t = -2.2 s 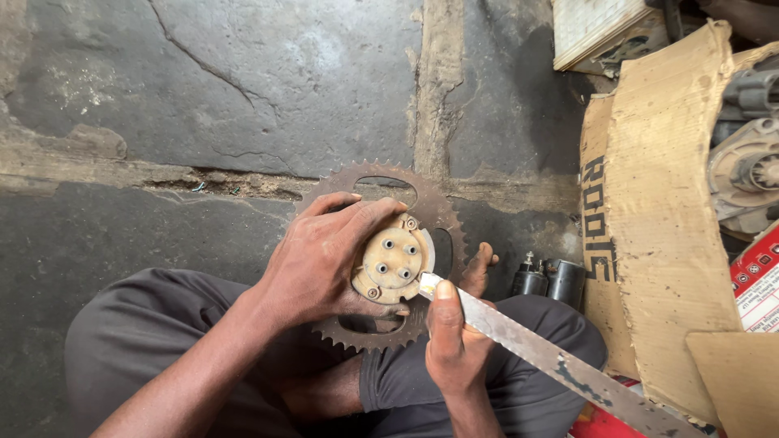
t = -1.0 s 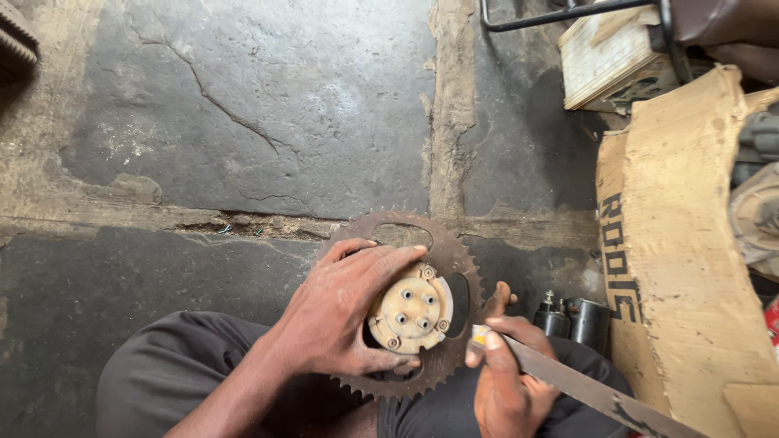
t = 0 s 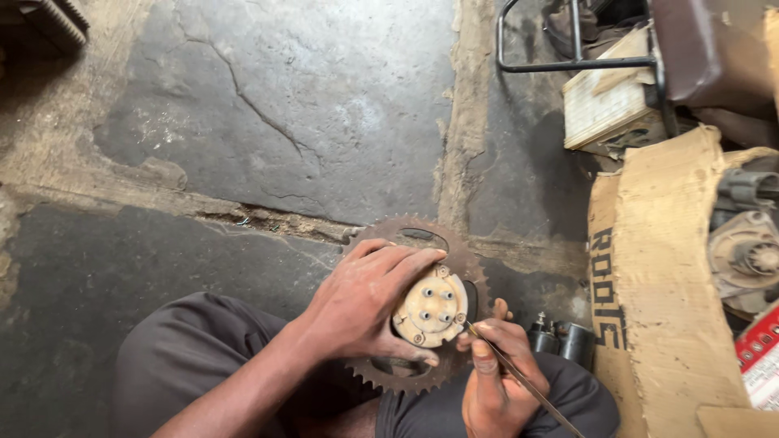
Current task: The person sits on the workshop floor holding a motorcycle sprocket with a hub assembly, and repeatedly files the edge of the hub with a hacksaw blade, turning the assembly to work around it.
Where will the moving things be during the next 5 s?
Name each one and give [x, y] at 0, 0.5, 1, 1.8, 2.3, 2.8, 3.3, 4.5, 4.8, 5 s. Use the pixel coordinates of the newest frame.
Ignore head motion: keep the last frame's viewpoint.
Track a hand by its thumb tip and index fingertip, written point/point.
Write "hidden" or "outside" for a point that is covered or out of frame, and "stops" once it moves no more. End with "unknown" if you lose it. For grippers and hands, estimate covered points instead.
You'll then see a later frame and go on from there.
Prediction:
hacksaw blade with yellow-marked tip: [533, 389] [490, 414] [514, 405] [528, 386] [522, 400] [624, 383] [622, 362] [623, 382] [607, 360] [622, 384]
left hand: [433, 364]/[438, 250] [426, 359]/[437, 251] [423, 362]/[433, 255] [423, 351]/[435, 250] [421, 362]/[430, 250] [421, 356]/[431, 254] stops
right hand: [478, 344]/[485, 328] [461, 351]/[471, 351] [472, 346]/[476, 339] [473, 336]/[478, 328] [482, 342]/[478, 331] [500, 336]/[489, 333] [491, 336]/[480, 334] [477, 346]/[470, 340] [489, 343]/[481, 355] [483, 342]/[474, 354]

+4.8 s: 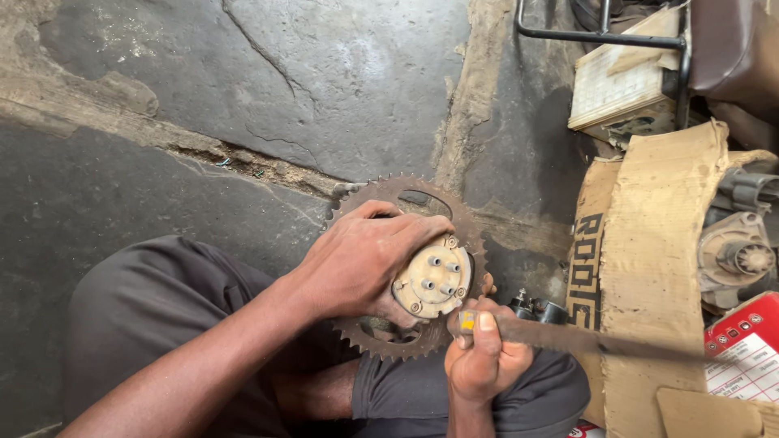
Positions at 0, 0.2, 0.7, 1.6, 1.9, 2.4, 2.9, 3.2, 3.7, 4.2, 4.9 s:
hacksaw blade with yellow-marked tip: [602, 344] [612, 368] [609, 374] [607, 382] [603, 384] [603, 381] [598, 385] [598, 389] [594, 388] [589, 392] [598, 385]
left hand: [410, 327]/[446, 222] [415, 324]/[443, 219] [416, 321]/[443, 220] [416, 322]/[441, 220] [418, 321]/[442, 220] [411, 325]/[441, 221] [413, 321]/[442, 218] [417, 322]/[442, 221] stops
right hand: [484, 318]/[473, 328] [477, 315]/[464, 326] [476, 318]/[463, 310] [474, 315]/[461, 316] [474, 315]/[460, 313] [476, 318]/[461, 313] [470, 316]/[453, 314] [472, 318]/[459, 310] [475, 319]/[462, 309] [467, 324]/[456, 314] [474, 319]/[460, 310]

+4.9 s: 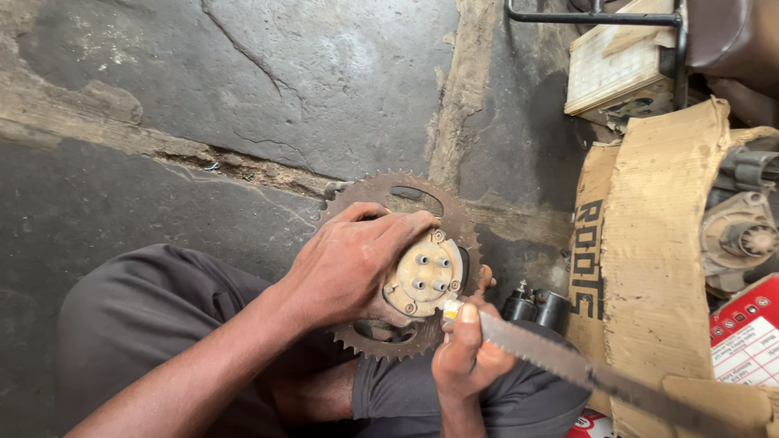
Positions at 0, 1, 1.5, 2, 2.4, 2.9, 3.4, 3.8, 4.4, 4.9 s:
hacksaw blade with yellow-marked tip: [599, 378] [543, 401] [591, 394] [577, 388] [552, 379] stops
left hand: [411, 318]/[431, 214] [415, 315]/[429, 211] [415, 332]/[434, 218] [425, 319]/[438, 215] [435, 322]/[439, 215] [426, 322]/[442, 220] stops
right hand: [470, 315]/[456, 307] [482, 319]/[490, 297] [500, 299]/[496, 295] [479, 300]/[482, 285] [475, 291]/[500, 267] [474, 292]/[492, 269] [475, 292]/[492, 267] [475, 294]/[469, 285] [476, 293]/[485, 270] [475, 293]/[481, 272]

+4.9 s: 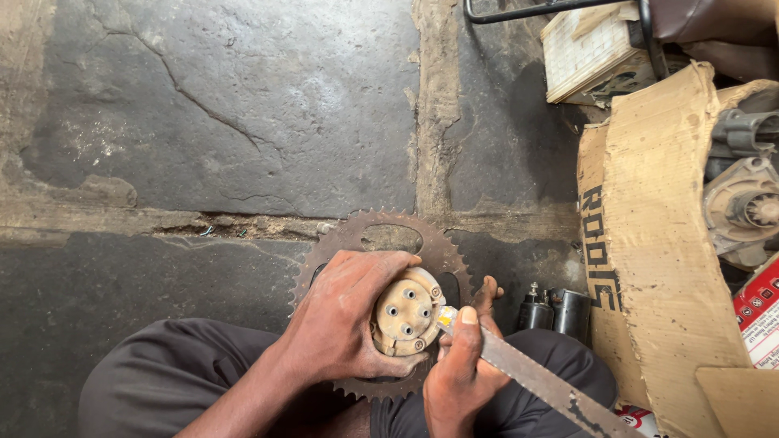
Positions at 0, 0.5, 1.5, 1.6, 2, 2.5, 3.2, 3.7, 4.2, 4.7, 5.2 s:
hacksaw blade with yellow-marked tip: [566, 399] [566, 403] [584, 397] [580, 392] [583, 392] [584, 392] [581, 393] [581, 390] [585, 388] [581, 387] [487, 367]
left hand: [411, 359]/[412, 259] [411, 357]/[409, 256] [408, 361]/[408, 257] [409, 357]/[408, 255] [410, 359]/[410, 256] [409, 358]/[409, 256] [408, 361]/[410, 258] [408, 361]/[411, 259] [409, 360]/[410, 258] [409, 360]/[412, 260] [415, 336]/[408, 254]
right hand: [469, 316]/[475, 291] [463, 315]/[478, 291] [476, 312]/[464, 307] [471, 314]/[477, 294] [474, 315]/[478, 289] [471, 314]/[471, 288] [473, 314]/[456, 314] [473, 315]/[454, 323] [474, 312]/[454, 327] [475, 314]/[460, 322] [501, 343]/[478, 372]

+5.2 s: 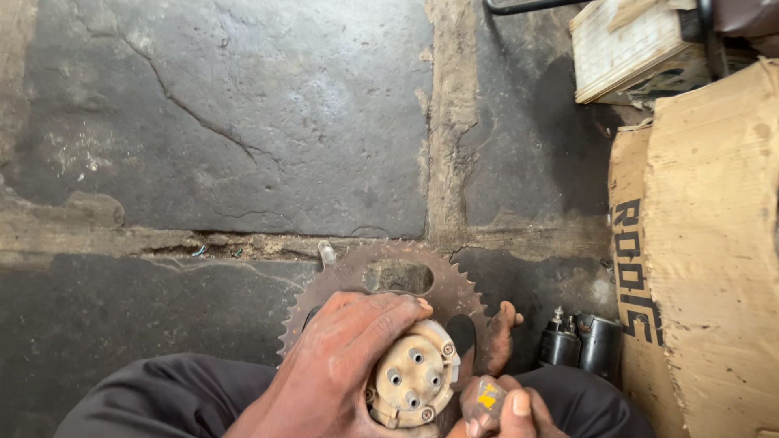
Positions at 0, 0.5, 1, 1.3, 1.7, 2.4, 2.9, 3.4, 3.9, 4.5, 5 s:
hacksaw blade with yellow-marked tip: [505, 411] outside [659, 423] [657, 436] outside outside outside outside outside [671, 434] outside
left hand: [422, 407]/[414, 308] [414, 434]/[419, 313] [413, 434]/[419, 311] [408, 432]/[422, 311] [400, 428]/[422, 316] outside/[424, 319] outside/[424, 323] outside/[424, 318] outside/[424, 319] outside/[423, 317] [398, 437]/[422, 317]
right hand: [522, 385]/[495, 416] [492, 373]/[479, 384] [499, 366]/[484, 378] [497, 372]/[480, 360] [488, 379]/[472, 366] [486, 370]/[475, 360] [485, 368]/[473, 364] [488, 378]/[477, 363] [485, 376]/[480, 370] [485, 370]/[483, 360] [479, 380]/[474, 372]

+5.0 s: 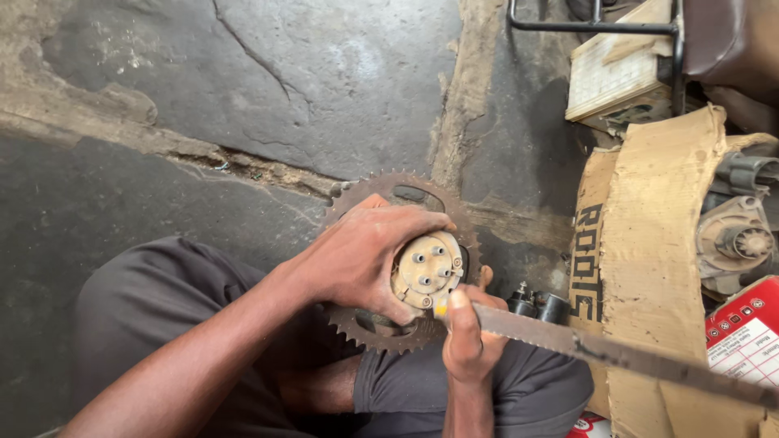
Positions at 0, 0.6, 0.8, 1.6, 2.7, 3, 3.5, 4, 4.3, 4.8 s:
hacksaw blade with yellow-marked tip: [596, 349] [587, 351] [570, 359] [585, 363] [583, 362] [586, 369] [584, 372] [592, 362] [589, 360] [588, 356]
right hand: [465, 303]/[460, 299] [500, 318]/[481, 330] [478, 316]/[460, 313] [473, 304]/[464, 293] [474, 299]/[460, 297] [474, 300]/[460, 306] [474, 306]/[460, 302] [461, 314]/[456, 304] [496, 318]/[481, 339] [482, 303]/[468, 297]

